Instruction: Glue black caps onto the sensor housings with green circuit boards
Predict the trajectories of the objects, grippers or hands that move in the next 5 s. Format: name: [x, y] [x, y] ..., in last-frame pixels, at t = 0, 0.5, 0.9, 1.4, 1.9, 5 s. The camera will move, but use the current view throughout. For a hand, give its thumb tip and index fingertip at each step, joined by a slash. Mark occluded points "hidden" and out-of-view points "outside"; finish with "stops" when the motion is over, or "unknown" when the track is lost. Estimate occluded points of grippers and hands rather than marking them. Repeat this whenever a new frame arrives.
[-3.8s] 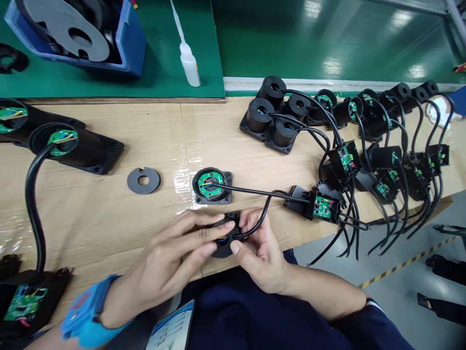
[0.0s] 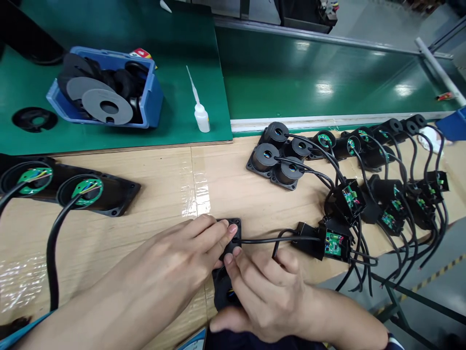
black sensor housing with cable and circuit box: [224, 289] [224, 289] [224, 289] [224, 289] [224, 289] [240, 271]
black slotted ring cap: hidden [222, 234] [222, 231] [232, 236] [221, 239] [225, 234]
left hand: [190, 260]/[236, 241] [213, 254]/[234, 230] [217, 251]/[240, 229] [229, 246]/[240, 212] [236, 242]/[236, 202] [234, 297]/[249, 287]
right hand: [205, 332]/[222, 269] [201, 336]/[226, 265] [233, 284]/[229, 265] [249, 269]/[241, 273] [225, 226]/[220, 196] [229, 228]/[222, 236]

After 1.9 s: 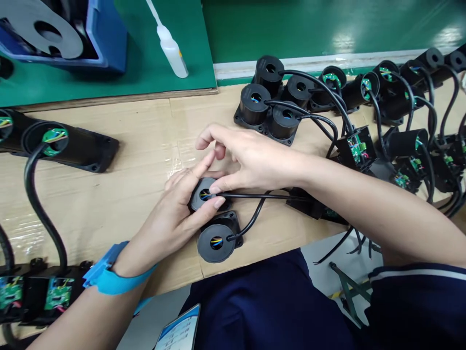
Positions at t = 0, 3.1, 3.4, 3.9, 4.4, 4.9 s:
black sensor housing with cable and circuit box: [218, 239] [229, 228] [220, 236] [213, 235] stops
left hand: [220, 196]/[219, 153] [223, 250]/[236, 241] [207, 248]/[220, 236] [192, 214]/[207, 197] [208, 206]/[202, 197] [219, 252]/[210, 244]
right hand: [205, 178]/[199, 147] [211, 181]/[200, 187] [210, 176]/[194, 182] [211, 168]/[192, 179] [213, 166]/[192, 172] [214, 168]/[193, 173]

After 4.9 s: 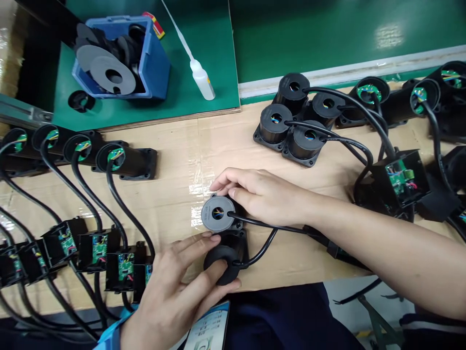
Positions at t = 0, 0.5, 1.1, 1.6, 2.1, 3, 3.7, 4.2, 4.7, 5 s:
black sensor housing with cable and circuit box: [226, 259] [224, 262] [225, 258] [229, 235] [234, 199] [253, 186] [250, 177] [275, 151] [279, 151] [279, 151]
black sensor housing with cable and circuit box: [221, 216] [220, 214] [222, 220] [242, 200] [261, 175] [280, 159] [275, 155] [305, 131] [317, 130] [317, 130]
black slotted ring cap: [218, 213] [217, 212] [219, 217] [238, 197] [259, 168] [279, 152] [275, 149] [307, 124] [320, 122] [320, 122]
left hand: [228, 277]/[220, 267] [211, 243]/[229, 226] [235, 270]/[232, 223] [233, 248]/[243, 204] [232, 213]/[254, 173] [247, 192]/[266, 132] [246, 198]/[261, 129] [266, 179]/[295, 107] [90, 148]/[107, 49] outside/[43, 258]
right hand: [230, 189]/[211, 194] [229, 192]/[211, 193] [214, 193]/[204, 189] [353, 261]/[363, 229] [366, 273]/[398, 258] [342, 263]/[398, 243] [356, 108]/[361, 86] [410, 94]/[424, 64] outside outside/[144, 306]

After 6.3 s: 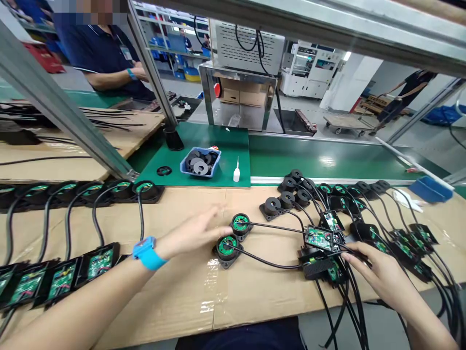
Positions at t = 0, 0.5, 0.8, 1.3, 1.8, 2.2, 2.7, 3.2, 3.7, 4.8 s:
black sensor housing with cable and circuit box: [228, 249] [228, 249] [228, 249] [228, 249] [228, 249] [228, 249] [231, 266] stops
white glue bottle with long nozzle: [237, 174] [237, 174] [237, 174] [240, 174] [282, 216] [285, 282] [281, 240] [280, 246] stops
black slotted ring cap: hidden hidden hidden [196, 198] [187, 223] [207, 232] stops
black slotted ring cap: hidden hidden hidden hidden [169, 211] [169, 211] [169, 211] [176, 210] hidden [194, 270]
black slotted ring cap: [165, 170] [165, 170] [165, 170] [165, 170] [165, 170] [165, 170] [165, 170] [165, 170] [164, 168] [177, 233]
left hand: [231, 228]/[230, 202] [202, 174]/[203, 172] [203, 173]/[201, 171] [198, 203]/[192, 202] [194, 227]/[188, 223] [214, 238]/[210, 232] [235, 270]/[226, 243] [183, 214]/[180, 206] [172, 169]/[169, 163] [180, 233]/[184, 230]
right hand: [345, 256]/[343, 251] [344, 268]/[344, 238] [264, 193]/[264, 184] [233, 177]/[237, 177] [278, 215]/[273, 215] [285, 278]/[273, 278] [279, 239]/[271, 241] [279, 245]/[271, 245] [279, 246]/[270, 249] [279, 248]/[269, 251]

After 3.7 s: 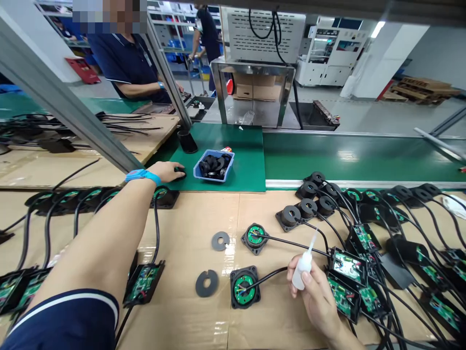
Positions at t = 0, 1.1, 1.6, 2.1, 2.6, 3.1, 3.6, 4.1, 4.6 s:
black sensor housing with cable and circuit box: [245, 287] [245, 287] [245, 287] [245, 287] [245, 287] [245, 287] [246, 288] [246, 325] [245, 339]
white glue bottle with long nozzle: [302, 270] [302, 275] [300, 273] [300, 276] [299, 276] [298, 278] [304, 291] [325, 318] [326, 316]
black slotted ring cap: [207, 283] [207, 283] [210, 280] [207, 285] [208, 256] stops
black slotted ring cap: hidden [208, 283] [213, 307] [220, 304] [222, 308] [216, 285] [217, 278] stops
black slotted ring cap: [179, 171] [192, 242] [204, 243] stops
left hand: [186, 172]/[184, 166] [194, 243]/[198, 239] [216, 311]/[215, 285] [203, 297]/[209, 274] [225, 318]/[228, 296] [214, 281]/[220, 274] [255, 307]/[239, 271] [255, 330]/[251, 298] [251, 348]/[260, 349]
right hand: [302, 270]/[291, 269] [303, 274]/[290, 272] [302, 274]/[291, 270] [301, 275]/[291, 271] [302, 276]/[291, 272] [301, 279]/[290, 274] [306, 290]/[293, 285] [332, 318]/[321, 299] [324, 301]/[314, 298]

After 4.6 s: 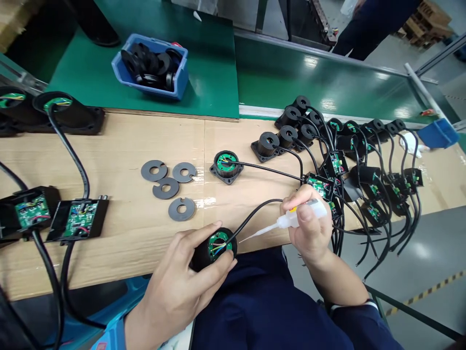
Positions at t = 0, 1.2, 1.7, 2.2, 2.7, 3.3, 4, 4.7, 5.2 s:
white glue bottle with long nozzle: [302, 215] [275, 226] [272, 229] [272, 237] [268, 238] [266, 240] [267, 241] [265, 239] [295, 210]
left hand: [222, 255]/[230, 255] [222, 257]/[213, 264] [226, 257]/[207, 249] [223, 259]/[203, 239] [224, 254]/[206, 236] [222, 254]/[206, 237] [222, 255]/[207, 237] [224, 256]/[207, 237] [226, 256]/[212, 225]
right hand: [300, 205]/[286, 209] [248, 240]/[264, 231] [244, 245]/[260, 230] [242, 260]/[256, 237] [228, 265]/[254, 237] [230, 266]/[251, 238] [229, 271]/[252, 240] [235, 266]/[252, 239] [290, 212]/[282, 207]

